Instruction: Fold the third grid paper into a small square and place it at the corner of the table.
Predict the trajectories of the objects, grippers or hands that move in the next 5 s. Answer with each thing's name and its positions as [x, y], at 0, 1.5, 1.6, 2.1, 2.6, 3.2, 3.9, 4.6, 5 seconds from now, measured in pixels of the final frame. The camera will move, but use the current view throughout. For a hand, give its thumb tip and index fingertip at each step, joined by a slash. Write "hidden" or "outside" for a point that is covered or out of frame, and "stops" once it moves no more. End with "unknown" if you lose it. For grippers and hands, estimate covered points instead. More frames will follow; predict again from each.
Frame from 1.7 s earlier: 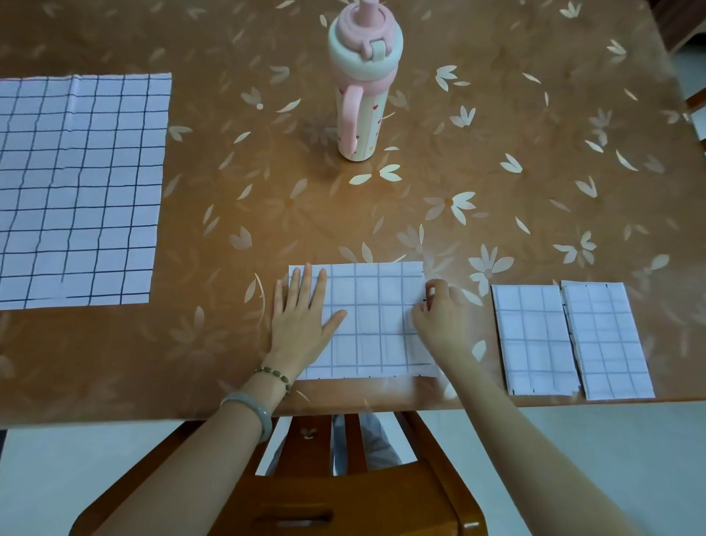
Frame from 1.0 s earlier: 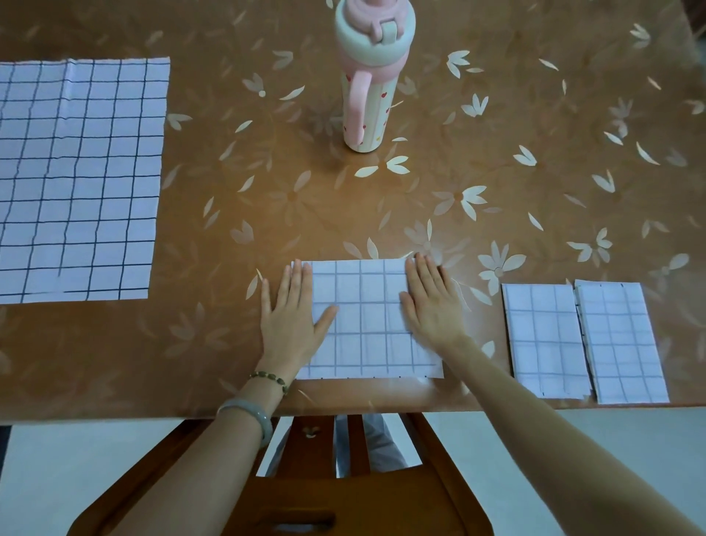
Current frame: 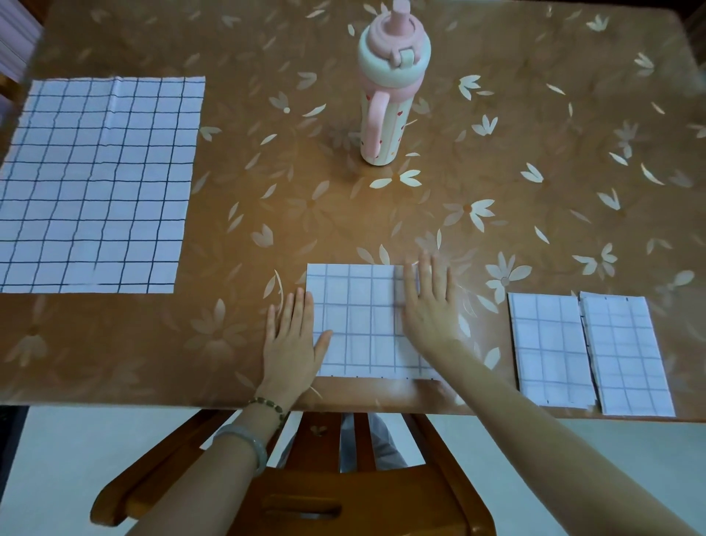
white grid-patterned paper: [373, 320] [375, 320] [374, 320] [329, 325] [328, 326] [345, 323] [364, 323] stops
left hand: [327, 330]/[304, 298] [325, 314]/[317, 312] [325, 329]/[318, 313] [273, 333]/[267, 302] [277, 338]/[267, 295] [324, 343]/[316, 285] [397, 341]/[387, 305] [366, 332]/[348, 297] [356, 359]/[336, 311]
right hand: [414, 304]/[412, 270] [377, 338]/[374, 289] [377, 338]/[374, 290] [330, 347]/[332, 287] [330, 348]/[333, 285] [327, 348]/[333, 285] [400, 320]/[393, 311] [372, 303]/[363, 288] [365, 304]/[374, 274]

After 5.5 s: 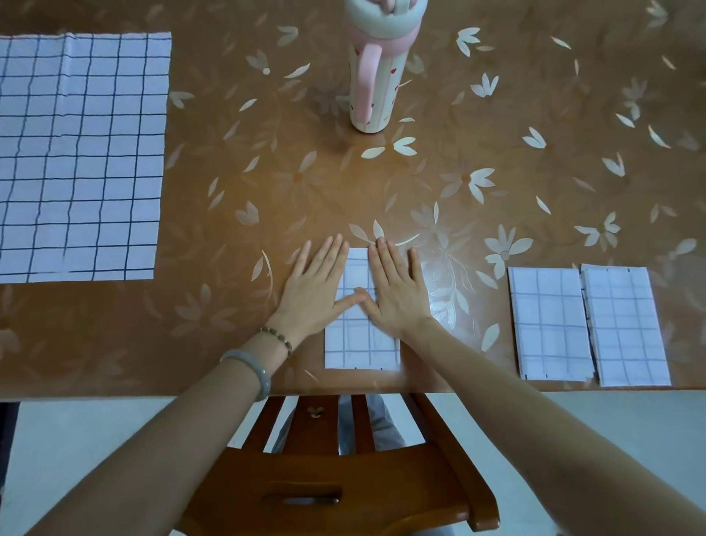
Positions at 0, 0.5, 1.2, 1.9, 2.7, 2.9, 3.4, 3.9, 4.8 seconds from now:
white grid-patterned paper: [362, 309] [362, 309] [362, 309] [364, 307] [385, 351] [409, 368] outside outside outside
left hand: [364, 291]/[341, 242] [347, 356]/[326, 302] [347, 354]/[327, 300] [351, 309]/[334, 282] [360, 401]/[351, 358] [342, 386]/[350, 369] [599, 499]/[618, 494] outside outside
right hand: [359, 283]/[377, 250] [359, 286]/[378, 245] [385, 330]/[395, 290] [396, 313]/[388, 286] [433, 315]/[424, 307] [481, 356]/[467, 347] outside outside outside

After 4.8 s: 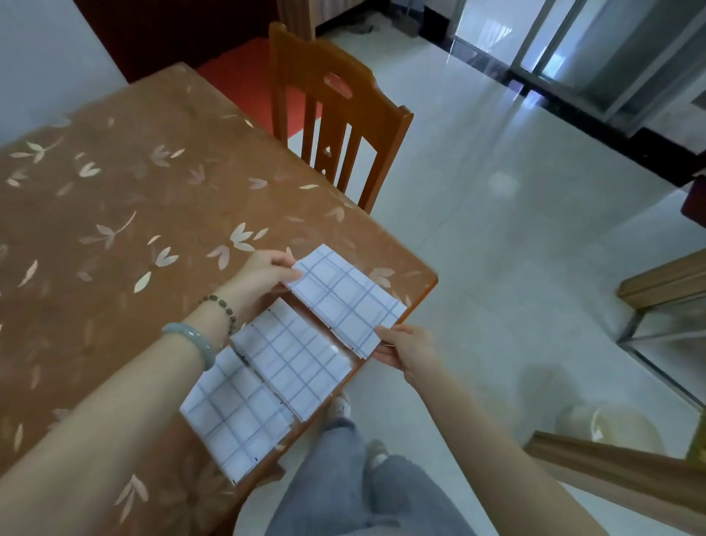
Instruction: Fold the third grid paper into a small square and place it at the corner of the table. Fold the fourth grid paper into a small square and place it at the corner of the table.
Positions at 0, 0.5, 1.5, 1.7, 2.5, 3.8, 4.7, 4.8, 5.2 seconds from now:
white grid-patterned paper: [344, 298] [339, 305] [343, 309] [324, 304] stops
left hand: [300, 276]/[299, 272] [300, 286]/[295, 274] [342, 300]/[323, 264] [319, 278]/[288, 236] unknown
right hand: [374, 332]/[379, 335] [363, 336]/[370, 345] [347, 305]/[354, 291] [329, 268]/[320, 236] unknown

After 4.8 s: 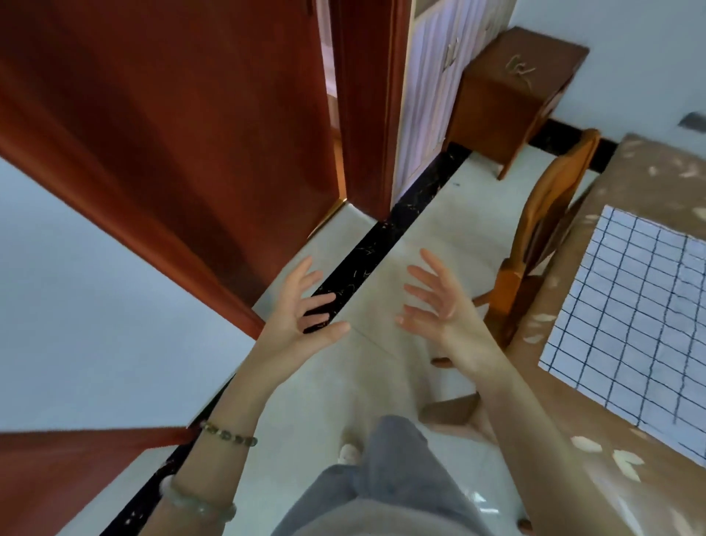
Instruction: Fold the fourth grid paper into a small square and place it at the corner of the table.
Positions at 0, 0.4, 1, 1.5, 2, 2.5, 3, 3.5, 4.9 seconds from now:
white grid-patterned paper: [645, 329] [645, 329] [645, 329] [645, 329] [645, 329] [645, 329] [645, 329] [617, 333] [639, 310]
left hand: [352, 324]/[316, 255] [371, 190]/[355, 148] [445, 84]/[446, 56] [520, 45]/[548, 33] [600, 103]/[666, 86] [700, 170]/outside outside outside [642, 215]/[656, 210]
right hand: [393, 318]/[417, 250] [404, 199]/[432, 151] [469, 104]/[509, 78] [534, 84]/[594, 79] [596, 138]/[670, 153] [676, 234]/outside outside outside [600, 389]/[596, 378]

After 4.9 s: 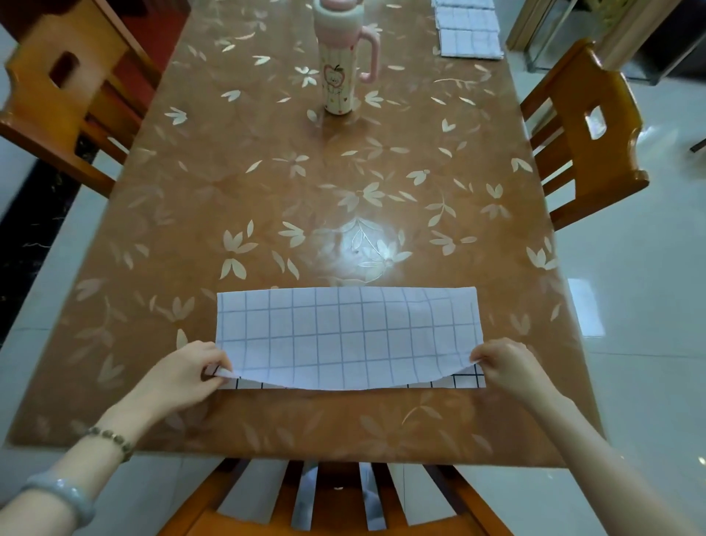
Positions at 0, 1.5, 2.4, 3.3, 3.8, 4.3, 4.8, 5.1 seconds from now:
white grid-patterned paper: [349, 337] [345, 336] [345, 336] [345, 335] [307, 337] [334, 337] [378, 335] [378, 340]
left hand: [223, 381]/[226, 378] [290, 315]/[272, 285] [276, 321]/[250, 291] [245, 320]/[230, 326] [197, 314]/[193, 311] [285, 301]/[289, 291] [401, 323]/[393, 307] [409, 322]/[393, 308]
right hand: [492, 364]/[472, 365] [393, 315]/[405, 295] [410, 317]/[418, 302] [352, 335]/[349, 310] [316, 343]/[313, 304] [306, 358]/[314, 297] [428, 311]/[418, 317] [420, 319]/[428, 337]

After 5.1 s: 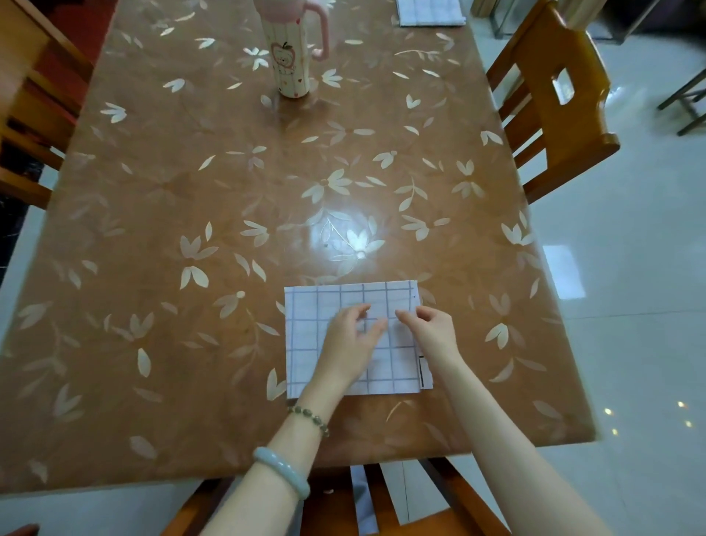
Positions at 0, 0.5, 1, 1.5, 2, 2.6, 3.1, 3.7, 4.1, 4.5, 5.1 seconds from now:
left hand: [385, 317]/[369, 302] [331, 330]/[306, 290] [332, 330]/[305, 295] [323, 325]/[295, 289] [374, 333]/[346, 294] [333, 329]/[297, 296] [345, 337]/[315, 303] [312, 338]/[278, 320] [310, 336]/[297, 336] [321, 363]/[308, 318] [309, 363]/[300, 304]
right hand: [397, 312]/[407, 329] [414, 316]/[418, 308] [348, 313]/[340, 292] [399, 314]/[407, 290] [397, 315]/[406, 289] [397, 316]/[404, 287] [397, 315]/[405, 287] [393, 316]/[399, 285] [362, 341]/[357, 311] [358, 363]/[354, 301] [323, 369]/[323, 299]

